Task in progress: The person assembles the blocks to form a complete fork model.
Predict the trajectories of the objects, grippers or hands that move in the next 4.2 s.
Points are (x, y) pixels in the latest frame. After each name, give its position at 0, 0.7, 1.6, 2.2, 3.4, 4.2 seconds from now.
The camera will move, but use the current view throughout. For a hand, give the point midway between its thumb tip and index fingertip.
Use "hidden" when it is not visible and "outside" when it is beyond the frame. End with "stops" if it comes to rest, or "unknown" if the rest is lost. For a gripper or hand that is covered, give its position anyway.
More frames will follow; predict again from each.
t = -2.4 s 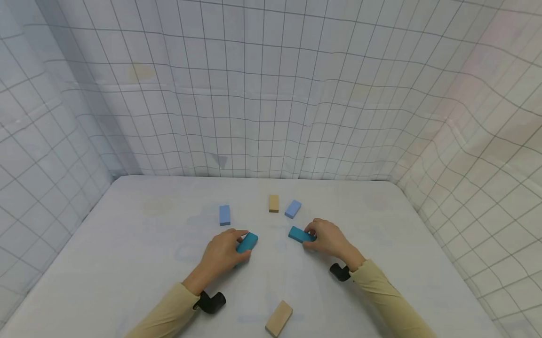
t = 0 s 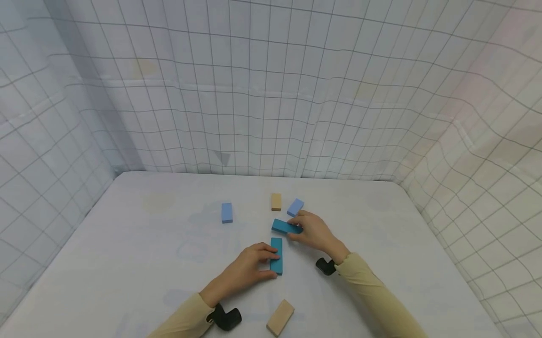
long teal block: (287, 228) (280, 230) stops

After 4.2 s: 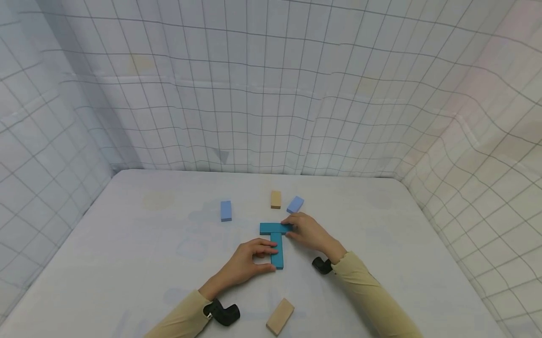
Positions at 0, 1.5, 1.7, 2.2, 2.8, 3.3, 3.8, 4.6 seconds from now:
plain wooden block: (280, 316) (280, 316) (280, 316) (280, 316) (280, 316) (281, 316) (281, 314) (298, 284)
right hand: (276, 229) (276, 229) (276, 230) (276, 262) (275, 317) (280, 309) (279, 309) (297, 285)

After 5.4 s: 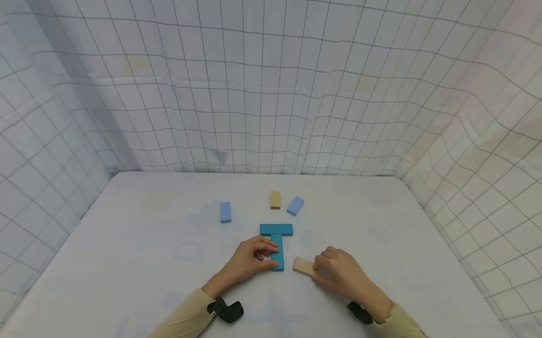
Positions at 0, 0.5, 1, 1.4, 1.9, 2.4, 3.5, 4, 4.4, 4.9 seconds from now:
plain wooden block: (307, 267) (305, 267) (305, 274) (305, 278) (297, 287) (292, 290) (278, 289) (278, 286) stops
right hand: (305, 274) (297, 275) (294, 281) (296, 285) (288, 293) (285, 296) (272, 295) stops

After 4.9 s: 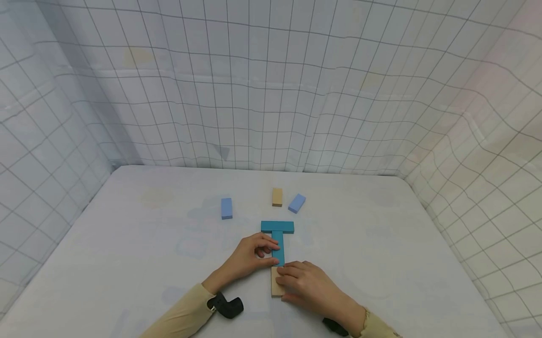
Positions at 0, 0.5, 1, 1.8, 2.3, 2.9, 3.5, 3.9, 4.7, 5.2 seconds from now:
left hand: (270, 255) (270, 257) (268, 260) (272, 268) stops
right hand: (271, 290) (271, 290) (272, 290) (278, 282) (281, 263) (291, 210) (288, 207) (285, 209) (287, 214) (287, 217)

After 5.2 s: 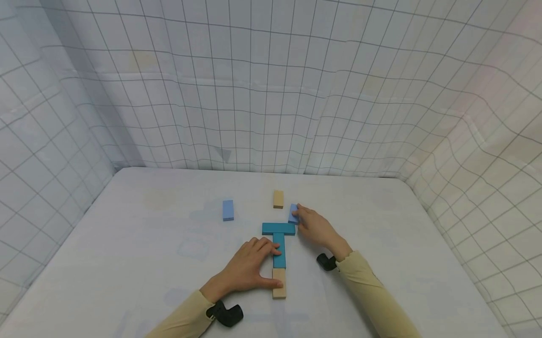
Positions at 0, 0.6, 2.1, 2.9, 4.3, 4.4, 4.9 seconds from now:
plain wooden block: (278, 199) (278, 199) (278, 199) (278, 199) (278, 206) stops
right hand: (288, 218) (288, 220) (288, 221) (280, 204) (273, 211) (273, 212) (274, 215)

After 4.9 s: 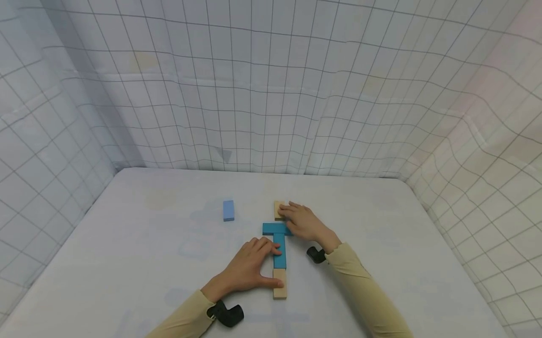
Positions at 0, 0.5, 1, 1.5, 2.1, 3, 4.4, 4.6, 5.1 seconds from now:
left hand: (274, 269) (274, 269) (274, 269) (274, 269) (274, 269) (274, 269) (275, 269) (275, 269) (251, 236)

